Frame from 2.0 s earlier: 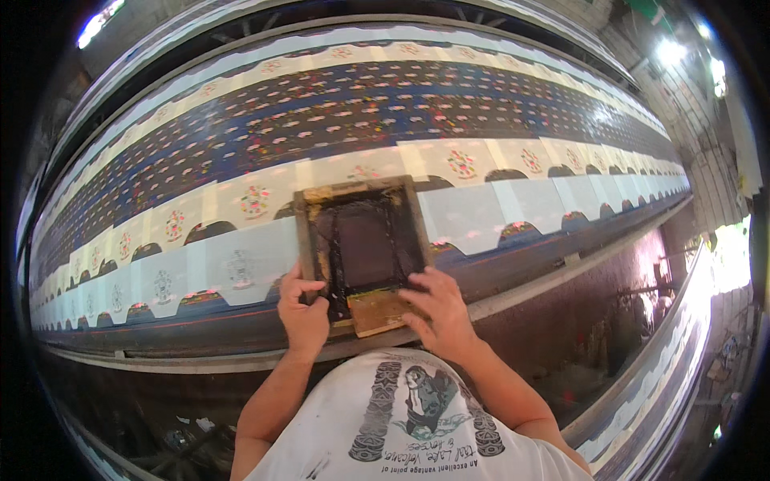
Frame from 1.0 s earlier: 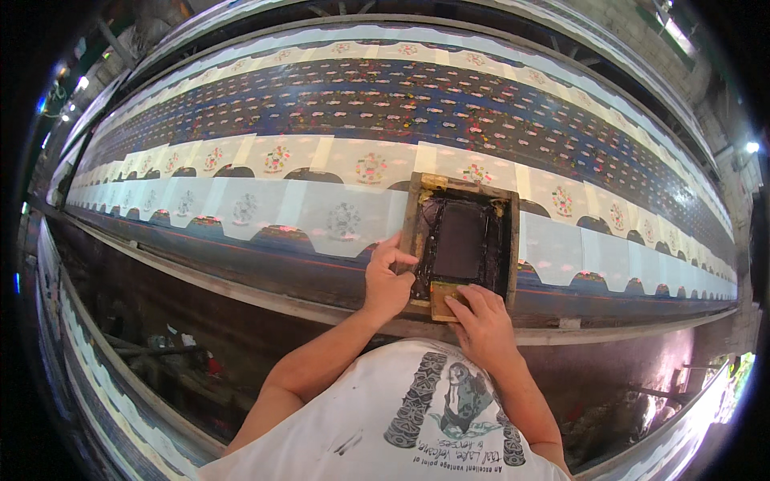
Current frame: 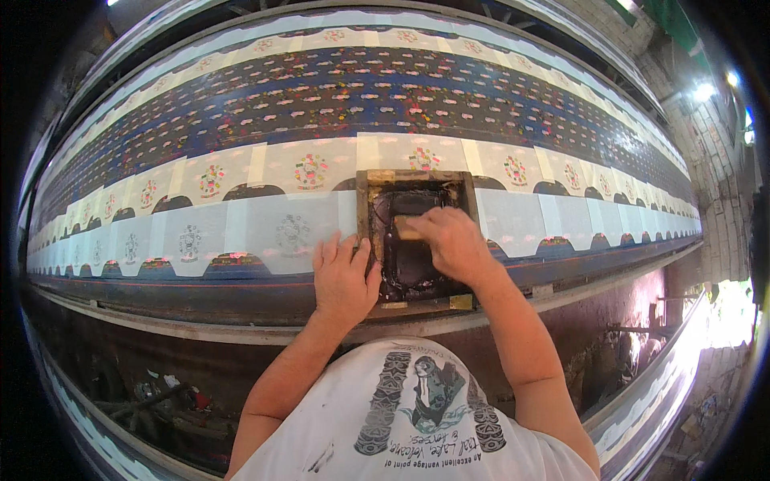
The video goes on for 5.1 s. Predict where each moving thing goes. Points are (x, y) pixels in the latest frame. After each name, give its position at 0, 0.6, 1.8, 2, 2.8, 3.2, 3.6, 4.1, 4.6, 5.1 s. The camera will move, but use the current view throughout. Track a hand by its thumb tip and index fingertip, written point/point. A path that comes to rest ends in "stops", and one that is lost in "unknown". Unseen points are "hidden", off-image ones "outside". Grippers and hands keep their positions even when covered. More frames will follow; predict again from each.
wooden screen printing frame: (419, 239) (421, 240) (519, 234) (516, 231) (517, 234) (518, 235) (548, 232) (581, 231) (576, 231) (584, 231)
small wooden squeegee: (420, 227) (426, 297) (532, 282) (535, 274) (530, 243) (528, 282) (550, 279) (586, 270) (592, 268) (587, 201)
left hand: (374, 267)/(365, 241) (368, 278)/(371, 245) (475, 267)/(479, 252) (473, 267)/(478, 254) (476, 269)/(483, 261) (473, 268)/(482, 257) (499, 264)/(507, 256) (546, 257)/(551, 251) (544, 257)/(548, 240) (557, 246)/(552, 230)
right hand: (434, 238)/(413, 222) (436, 319)/(428, 295) (534, 295)/(528, 279) (545, 279)/(532, 269) (538, 253)/(524, 239) (535, 299)/(524, 283) (565, 287)/(570, 267) (596, 278)/(600, 264) (591, 278)/(587, 265) (588, 206)/(580, 195)

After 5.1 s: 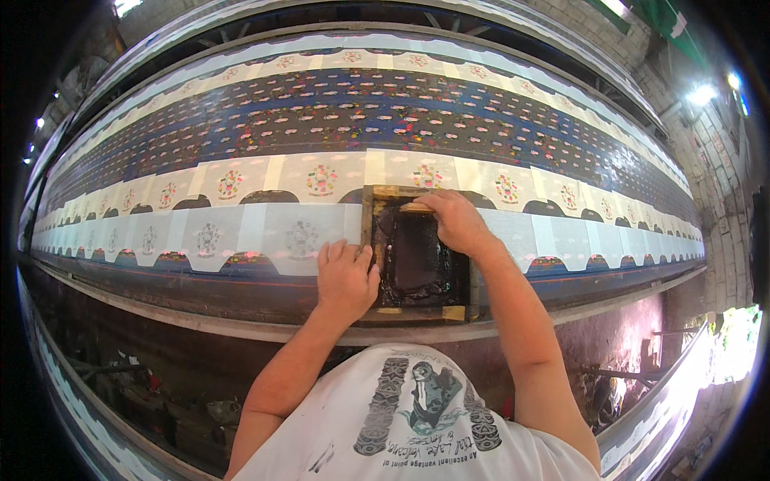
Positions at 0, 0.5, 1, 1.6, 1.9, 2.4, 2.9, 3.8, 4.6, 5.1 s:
wooden screen printing frame: (417, 251) (417, 251) (421, 252) (507, 251) (509, 252) (512, 253) (512, 253) (514, 253) (567, 253) (569, 253)
small wooden squeegee: (422, 208) (420, 287) (422, 306) (509, 303) (519, 299) (519, 244) (514, 253) (516, 301) (581, 292) (582, 274)
left hand: (374, 270)/(367, 248) (373, 276)/(368, 249) (367, 283)/(372, 259) (457, 282)/(463, 270) (463, 280)/(469, 267) (471, 273)/(468, 249) (478, 272)/(472, 251) (469, 283)/(475, 267) (538, 280)/(543, 269) (541, 281)/(541, 255)
right hand: (440, 216)/(419, 201) (435, 303)/(415, 282) (460, 311)/(464, 290) (538, 308)/(541, 292) (525, 319)/(525, 302) (536, 246)/(522, 237) (529, 264)/(514, 249) (550, 304)/(552, 287) (587, 306)/(591, 290) (593, 275)/(586, 268)

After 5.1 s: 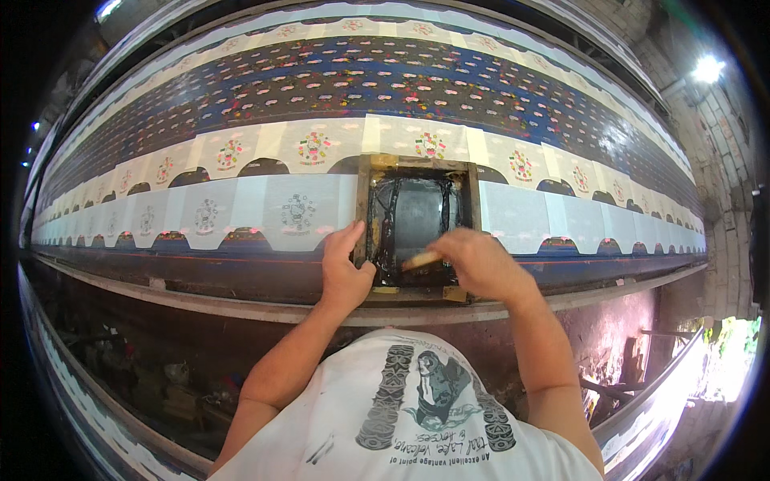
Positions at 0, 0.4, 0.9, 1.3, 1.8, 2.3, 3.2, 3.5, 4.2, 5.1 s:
wooden screen printing frame: (419, 226) (420, 227) (420, 227) (421, 226) (499, 228) (518, 229) (524, 232) (524, 232) (529, 230) (581, 233)
small wooden squeegee: (426, 259) (426, 187) (420, 270) (420, 283) (498, 284) (527, 281) (526, 205) (528, 261) (529, 284) (592, 277)
left hand: (365, 262)/(363, 228) (374, 253)/(369, 227) (371, 258)/(369, 228) (364, 264)/(368, 237) (445, 264)/(453, 250) (474, 263)/(479, 251) (486, 256)/(484, 231) (484, 258)/(484, 233) (479, 264)/(488, 247) (552, 263)/(559, 250)
right hand: (452, 261)/(433, 249) (450, 198)/(430, 183) (439, 287)/(420, 265) (448, 304)/(450, 277) (531, 302)/(536, 281) (532, 303)/(534, 283) (539, 215)/(525, 202) (538, 274)/(526, 256) (565, 288)/(567, 282) (593, 292)/(595, 277)

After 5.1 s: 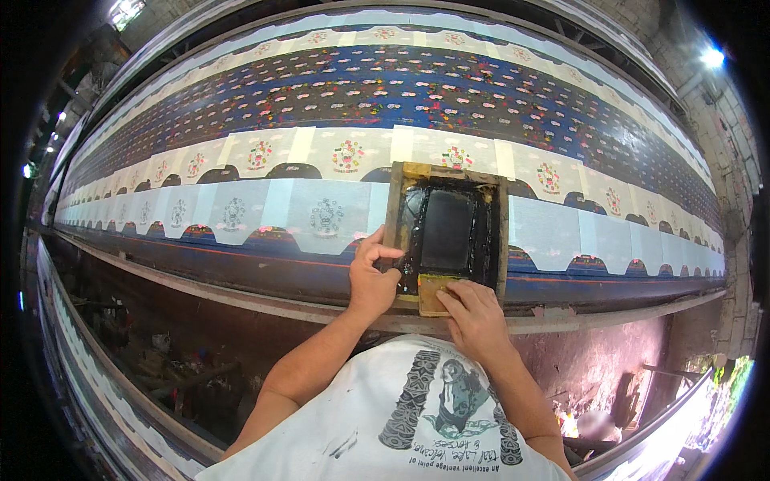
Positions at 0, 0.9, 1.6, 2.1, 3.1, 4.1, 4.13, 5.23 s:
wooden screen printing frame: (445, 234) (442, 239) (446, 238) (499, 233) (550, 247) (550, 251) (550, 251) (609, 252)
small wooden squeegee: (443, 296) (448, 219) (440, 295) (494, 295) (554, 294) (553, 268) (552, 274) (597, 297)
left hand: (394, 271)/(400, 254) (394, 263)/(393, 236) (392, 270)/(397, 237) (438, 272)/(445, 255) (503, 277)/(506, 267) (503, 284)/(508, 281) (503, 283)/(508, 280) (563, 277)/(569, 273)
right hand: (448, 318)/(445, 296) (469, 232)/(449, 212) (454, 319)/(451, 292) (533, 309)/(537, 290) (558, 312)/(555, 294) (565, 279)/(554, 259) (564, 287)/(553, 267) (616, 305)/(621, 290)

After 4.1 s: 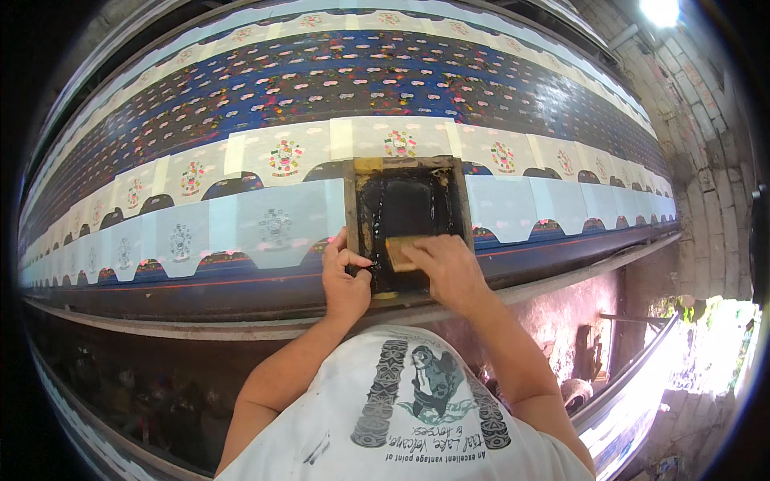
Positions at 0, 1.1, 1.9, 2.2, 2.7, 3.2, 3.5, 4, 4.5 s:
wooden screen printing frame: (407, 226) (493, 216) (517, 217) (522, 218) (522, 218) (522, 218) (522, 218) (524, 219) (575, 217)
small wooden squeegee: (411, 253) (491, 269) (521, 262) (526, 234) (517, 213) (511, 204) (516, 254) (513, 265) (566, 254)
left hand: (363, 269)/(365, 265) (439, 251)/(443, 247) (465, 250)/(468, 235) (467, 246)/(470, 218) (468, 244)/(473, 219) (465, 244)/(469, 221) (469, 242)/(470, 219) (465, 249)/(471, 228) (531, 240)/(538, 230)
right hand: (432, 265)/(410, 245) (520, 275)/(524, 256) (528, 274)/(520, 261) (536, 239)/(526, 237) (530, 209)/(520, 208) (521, 213)/(506, 200) (521, 266)/(511, 250) (548, 266)/(550, 249) (589, 262)/(589, 248)

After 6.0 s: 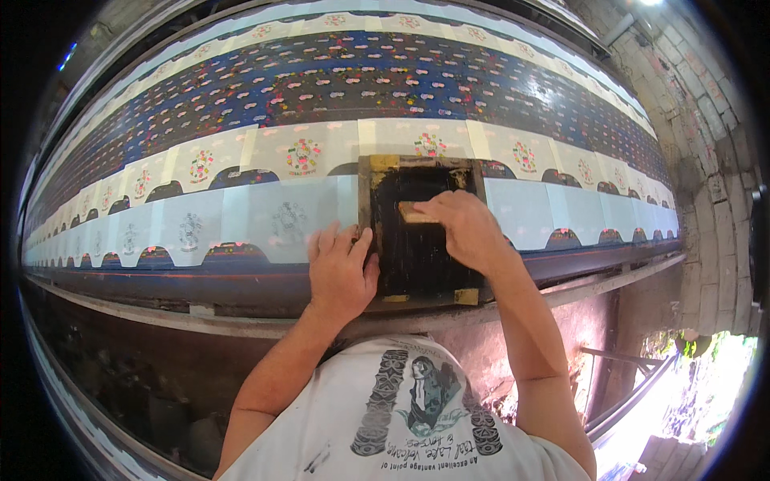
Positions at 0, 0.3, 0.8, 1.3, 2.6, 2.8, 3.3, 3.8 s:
wooden screen printing frame: (423, 230) (423, 230) (429, 228) (518, 226) (534, 227) (534, 227) (532, 227) (575, 223)
small wooden squeegee: (423, 212) (427, 275) (430, 289) (517, 279) (533, 191) (534, 226) (535, 278) (570, 272)
left hand: (371, 260)/(367, 231) (371, 260)/(368, 230) (369, 270)/(371, 248) (467, 263)/(471, 250) (492, 256)/(490, 230) (489, 255)/(488, 230) (483, 263)/(488, 231) (531, 259)/(539, 245)
right hand: (447, 222)/(422, 206) (444, 288)/(423, 270) (477, 294)/(483, 270) (548, 288)/(554, 267) (548, 199)/(534, 186) (549, 234)/(536, 221) (547, 294)/(545, 275) (592, 276)/(594, 259)

